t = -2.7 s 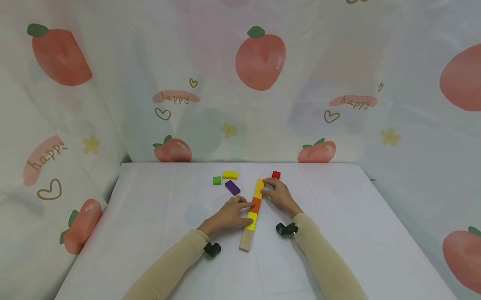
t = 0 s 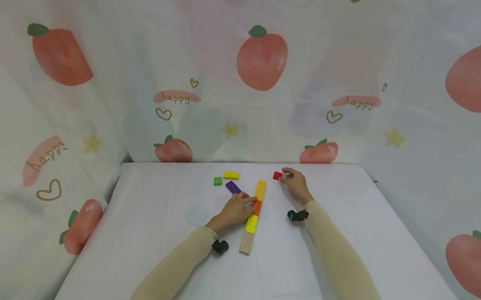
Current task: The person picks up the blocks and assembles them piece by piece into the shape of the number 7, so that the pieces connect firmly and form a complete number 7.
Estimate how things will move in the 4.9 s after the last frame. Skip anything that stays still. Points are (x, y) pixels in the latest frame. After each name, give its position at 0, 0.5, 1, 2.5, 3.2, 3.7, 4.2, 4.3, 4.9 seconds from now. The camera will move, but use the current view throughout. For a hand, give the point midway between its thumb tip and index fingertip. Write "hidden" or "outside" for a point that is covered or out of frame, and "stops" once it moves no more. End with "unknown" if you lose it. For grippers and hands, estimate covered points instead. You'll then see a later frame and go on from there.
small red block: (277, 176) (278, 176) (279, 176) (278, 178) (272, 176) (269, 176) (266, 176) stops
right hand: (290, 174) (288, 175) (290, 176) (290, 178) (283, 176) (280, 175) (277, 175) stops

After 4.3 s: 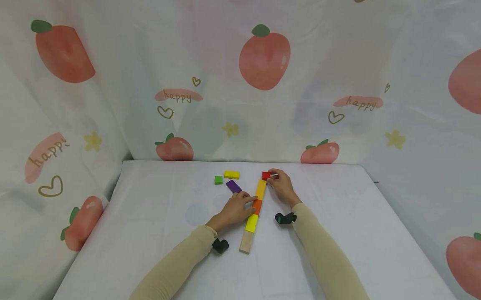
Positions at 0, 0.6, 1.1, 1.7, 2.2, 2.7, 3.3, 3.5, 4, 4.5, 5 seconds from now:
left hand: (265, 203) (265, 203) (265, 203) (265, 203) (265, 203) (265, 203) (265, 203) (265, 203) (264, 201) (255, 203) (241, 197)

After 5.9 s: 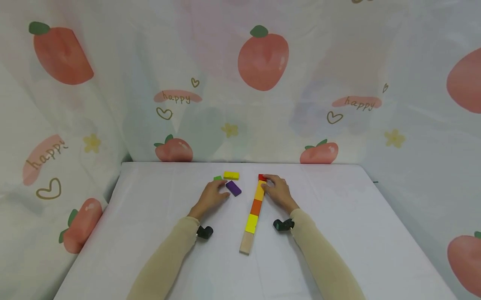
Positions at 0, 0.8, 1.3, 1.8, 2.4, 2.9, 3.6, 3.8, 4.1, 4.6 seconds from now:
purple rectangular block: (233, 188) (235, 192) (235, 193) (237, 190) (241, 185) (245, 183) (249, 181) stops
left hand: (236, 186) (241, 189) (240, 191) (242, 189) (246, 184) (251, 183) (254, 181) (254, 180) stops

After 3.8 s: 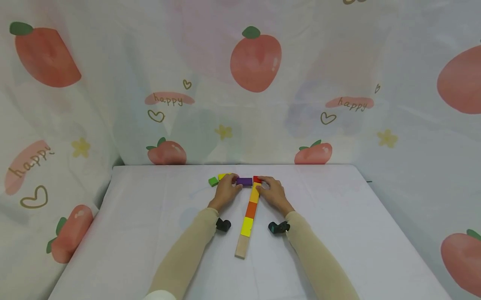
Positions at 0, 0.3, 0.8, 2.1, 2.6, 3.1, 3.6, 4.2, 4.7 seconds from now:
left hand: (249, 182) (250, 180) (250, 179) (250, 178) (250, 178) (248, 182) (245, 182) (238, 176) (230, 172)

